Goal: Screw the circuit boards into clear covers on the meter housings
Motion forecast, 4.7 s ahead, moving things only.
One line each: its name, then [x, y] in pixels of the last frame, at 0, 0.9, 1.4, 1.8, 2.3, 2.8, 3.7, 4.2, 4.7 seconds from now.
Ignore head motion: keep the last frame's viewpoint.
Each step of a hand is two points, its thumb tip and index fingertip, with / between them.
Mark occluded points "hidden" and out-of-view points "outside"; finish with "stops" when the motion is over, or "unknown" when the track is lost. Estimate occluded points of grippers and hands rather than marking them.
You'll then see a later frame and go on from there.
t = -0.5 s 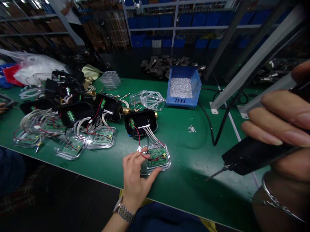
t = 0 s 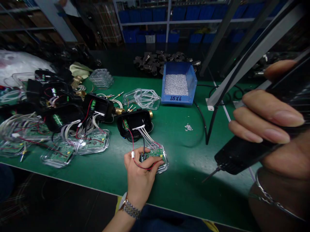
black electric screwdriver: hidden [210, 159] [212, 158] [212, 158] [212, 158] [225, 155] hidden [229, 76] [278, 54]
left hand: [159, 160]/[161, 158] [151, 160]/[152, 160] [152, 161]/[154, 161] [153, 160]/[154, 162] [153, 162]/[152, 162] [155, 166]/[151, 163] unknown

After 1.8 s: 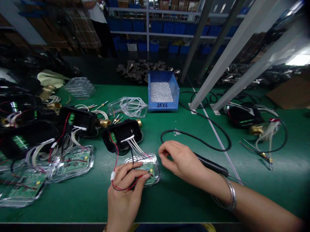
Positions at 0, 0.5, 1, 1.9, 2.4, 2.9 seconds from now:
black electric screwdriver: [203, 162] [203, 162] [211, 156] outside [205, 87] [237, 79]
left hand: [146, 173]/[148, 175] [146, 175]/[146, 175] [149, 179]/[144, 177] unknown
right hand: [163, 156]/[162, 156] [187, 142]/[182, 142] [199, 158]/[196, 148] outside/[276, 59] [196, 85]/[191, 86] [248, 71]/[212, 80]

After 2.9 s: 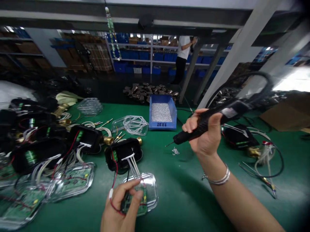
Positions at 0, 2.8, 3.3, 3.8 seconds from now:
black electric screwdriver: [211, 121] hidden hidden [162, 169]
left hand: [140, 192]/[137, 184] [145, 192]/[147, 191] stops

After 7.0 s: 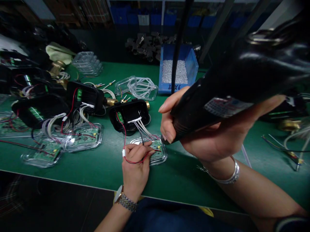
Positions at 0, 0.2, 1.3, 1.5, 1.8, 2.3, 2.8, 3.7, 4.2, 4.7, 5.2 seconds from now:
black electric screwdriver: hidden hidden [266, 141] [261, 143] [265, 148] [265, 148] [265, 148] [265, 148] [265, 148] outside hidden
left hand: [152, 150]/[155, 153] [151, 150]/[154, 152] [150, 152]/[152, 153] [150, 152]/[152, 154] [150, 152]/[152, 154] [151, 152]/[154, 154] [152, 152]/[156, 154] [153, 153]/[155, 154] [156, 155]/[155, 153] [151, 155]/[146, 152] [153, 155]/[146, 154]

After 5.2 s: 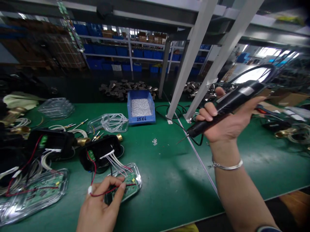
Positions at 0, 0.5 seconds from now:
black electric screwdriver: [224, 108] [189, 120]
right hand: [260, 97]/[220, 91] [202, 113]/[181, 110]

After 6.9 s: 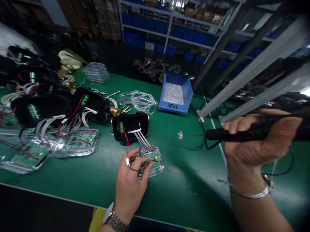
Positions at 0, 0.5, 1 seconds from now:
black electric screwdriver: [257, 131] outside [259, 144]
right hand: [296, 120]/[264, 113] outside/[297, 136] [254, 137]/[241, 131]

